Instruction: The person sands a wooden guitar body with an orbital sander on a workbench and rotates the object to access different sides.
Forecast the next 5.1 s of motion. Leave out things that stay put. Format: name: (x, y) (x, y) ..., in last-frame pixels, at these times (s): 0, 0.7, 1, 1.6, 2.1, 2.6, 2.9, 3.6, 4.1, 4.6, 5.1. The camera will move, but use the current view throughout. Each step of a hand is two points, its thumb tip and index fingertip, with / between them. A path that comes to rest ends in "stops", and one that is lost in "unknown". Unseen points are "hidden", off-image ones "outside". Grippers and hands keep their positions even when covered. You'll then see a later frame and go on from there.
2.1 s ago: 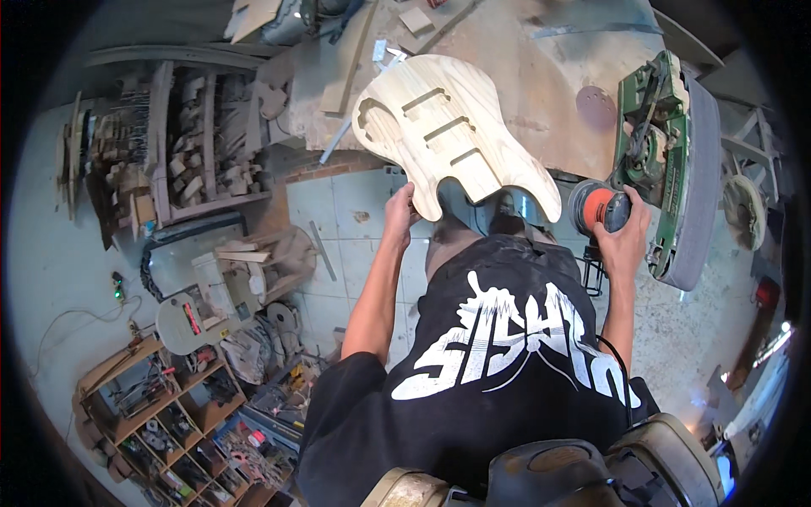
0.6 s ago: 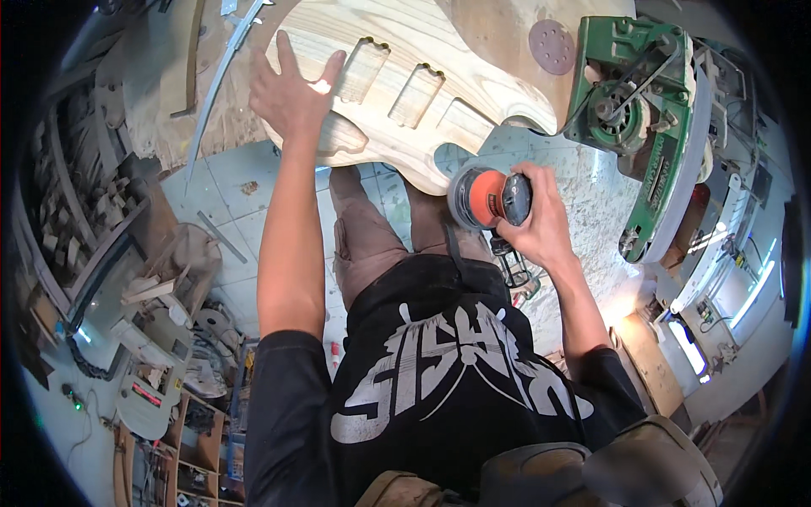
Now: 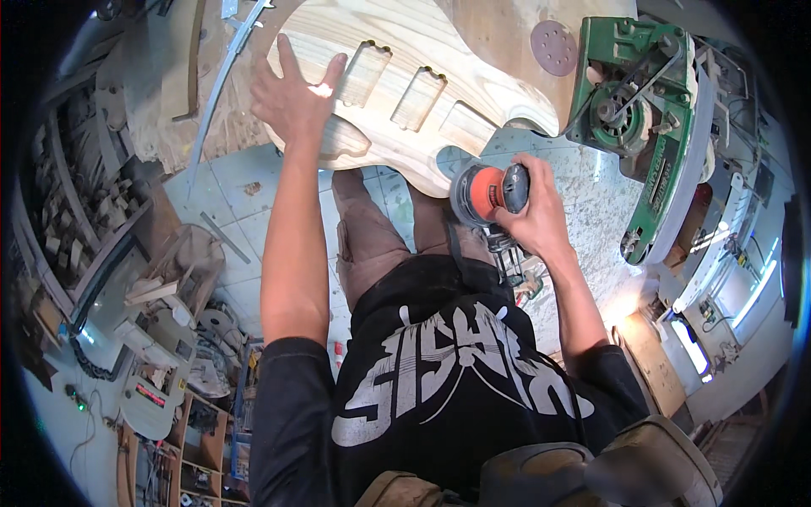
orange and black orbital sander: (488, 191) (478, 189) (470, 188) (469, 185) (467, 186) (468, 186) (467, 183) (461, 192) (463, 189) stops
right hand: (503, 208)/(515, 159) (491, 205)/(505, 158) (484, 204)/(500, 157) (481, 201)/(502, 153) (480, 204)/(500, 156) (476, 203)/(502, 155) stops

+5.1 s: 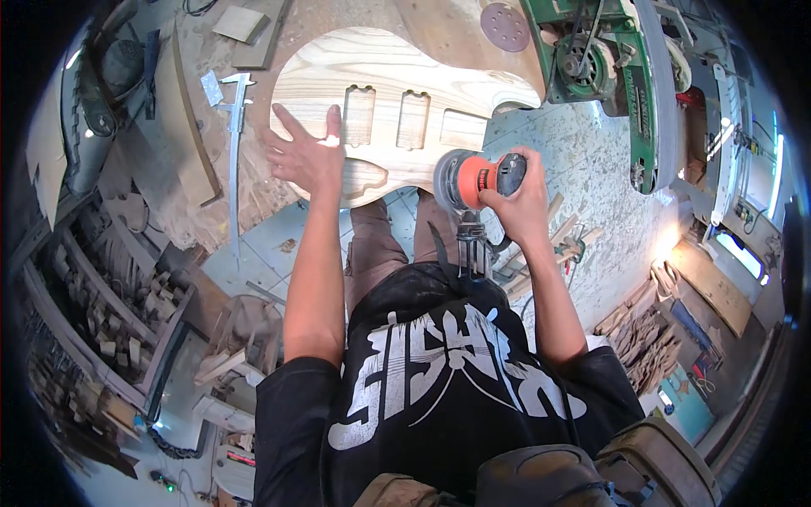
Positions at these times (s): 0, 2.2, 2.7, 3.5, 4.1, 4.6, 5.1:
orange and black orbital sander: (479, 180) (472, 187) (472, 182) (510, 183) (495, 183) (510, 181) (497, 181)
right hand: (490, 192)/(513, 150) (484, 195)/(498, 151) (483, 194)/(497, 152) (517, 190)/(532, 150) (505, 192)/(516, 150) (519, 190)/(533, 149) (506, 196)/(517, 150)

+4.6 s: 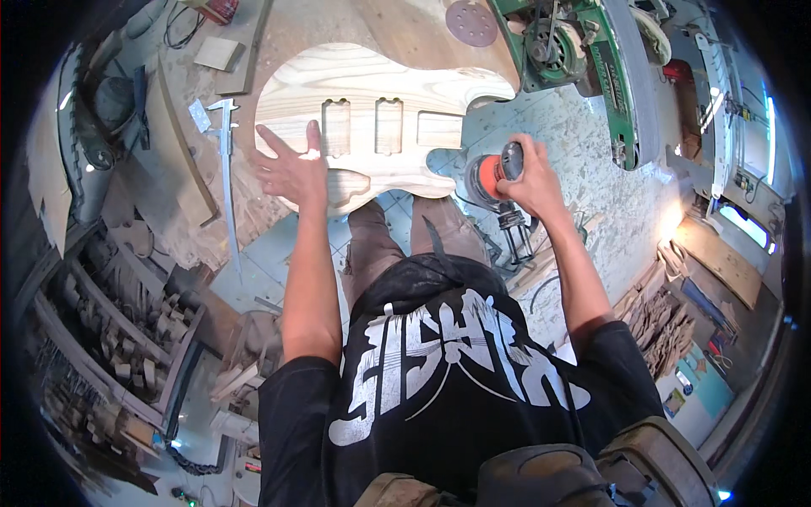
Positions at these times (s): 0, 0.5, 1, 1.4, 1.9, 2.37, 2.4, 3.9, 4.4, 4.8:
orange and black orbital sander: (493, 175) (478, 177) (465, 176) (455, 175) (457, 180) (452, 176) (454, 175) (523, 191) (532, 198) (515, 233)
left hand: (315, 125)/(258, 129) (315, 125)/(257, 129) (315, 126)/(257, 130) (315, 126)/(257, 128) (315, 125)/(258, 130) (314, 125)/(257, 129) (314, 125)/(258, 129) (327, 116)/(343, 57) (321, 112)/(333, 45) (320, 123)/(299, 55)
right hand: (503, 183)/(512, 141) (490, 190)/(495, 144) (478, 187)/(484, 142) (467, 184)/(478, 141) (465, 187)/(476, 144) (462, 184)/(473, 142) (462, 183)/(474, 141) (526, 207)/(547, 165) (536, 217)/(561, 180) (519, 248)/(552, 216)

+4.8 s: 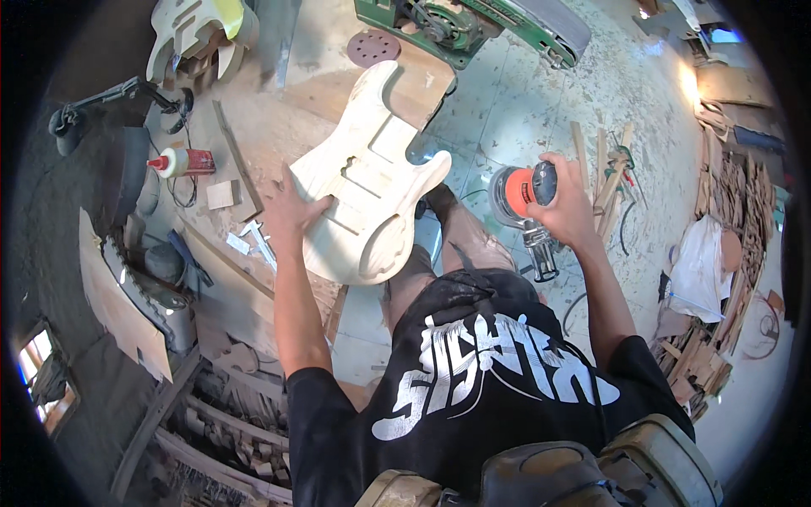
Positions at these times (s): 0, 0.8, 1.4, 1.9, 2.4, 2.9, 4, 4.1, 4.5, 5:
orange and black orbital sander: (523, 191) (440, 178) (440, 131) (435, 132) (432, 119) (408, 120) (394, 130) (395, 129) (394, 130) (388, 131)
left hand: (327, 203)/(279, 165) (318, 205)/(284, 187) (296, 196)/(282, 201) (296, 196)/(283, 202) (296, 198)/(282, 203) (301, 191)/(287, 200) stops
right hand: (536, 203)/(544, 156) (450, 194)/(461, 151) (454, 146)/(461, 107) (453, 148)/(451, 109) (448, 131)/(440, 94) (414, 127)/(393, 97) (395, 129)/(386, 93) (395, 130)/(386, 94) (393, 132)/(385, 94) (391, 134)/(379, 96)

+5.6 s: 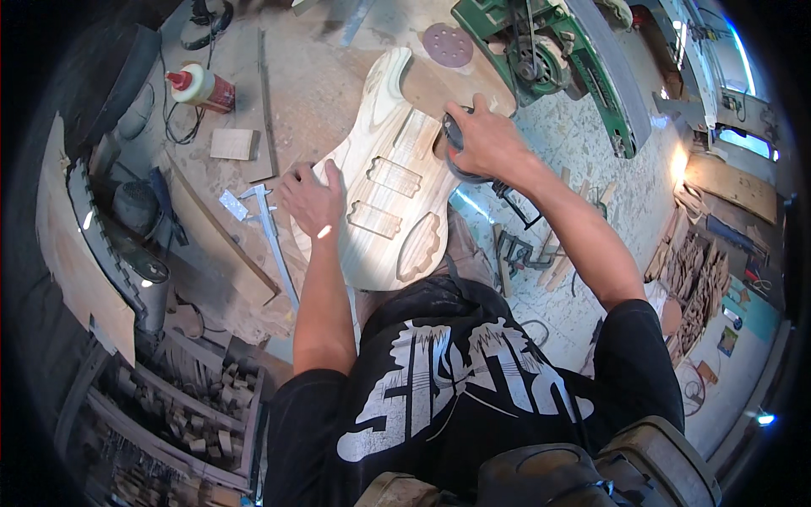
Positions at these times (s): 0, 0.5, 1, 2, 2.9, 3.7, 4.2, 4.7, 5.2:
orange and black orbital sander: (456, 143) (457, 145) (458, 142) (456, 144) (473, 141) (497, 166) (489, 165) (483, 169) (481, 171)
right hand: (455, 152)/(454, 111) (463, 154)/(457, 113) (469, 151)/(453, 111) (459, 152)/(451, 109) (476, 146)/(469, 108) (501, 195)/(512, 158) (489, 199)/(497, 164) (487, 198)/(496, 165) (483, 203)/(491, 169)

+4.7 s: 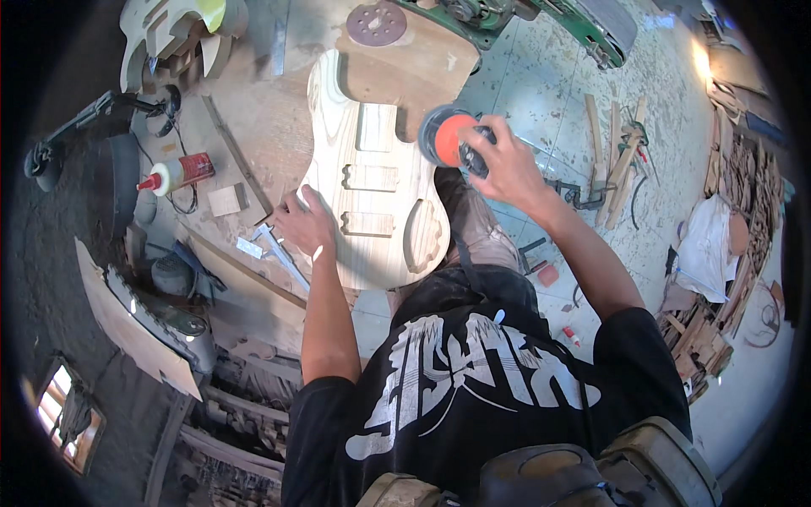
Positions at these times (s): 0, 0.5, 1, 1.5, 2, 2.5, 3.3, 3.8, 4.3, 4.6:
orange and black orbital sander: (456, 138) (455, 141) (457, 135) (451, 147) (461, 125) (477, 91) (464, 136) (470, 135) (474, 81) (478, 131)
right hand: (476, 165)/(466, 129) (472, 172)/(461, 136) (473, 168)/(463, 129) (469, 175)/(459, 139) (475, 159)/(467, 121) (487, 120)/(483, 82) (484, 152)/(472, 109) (489, 151)/(475, 108) (489, 94)/(478, 47) (497, 144)/(487, 98)

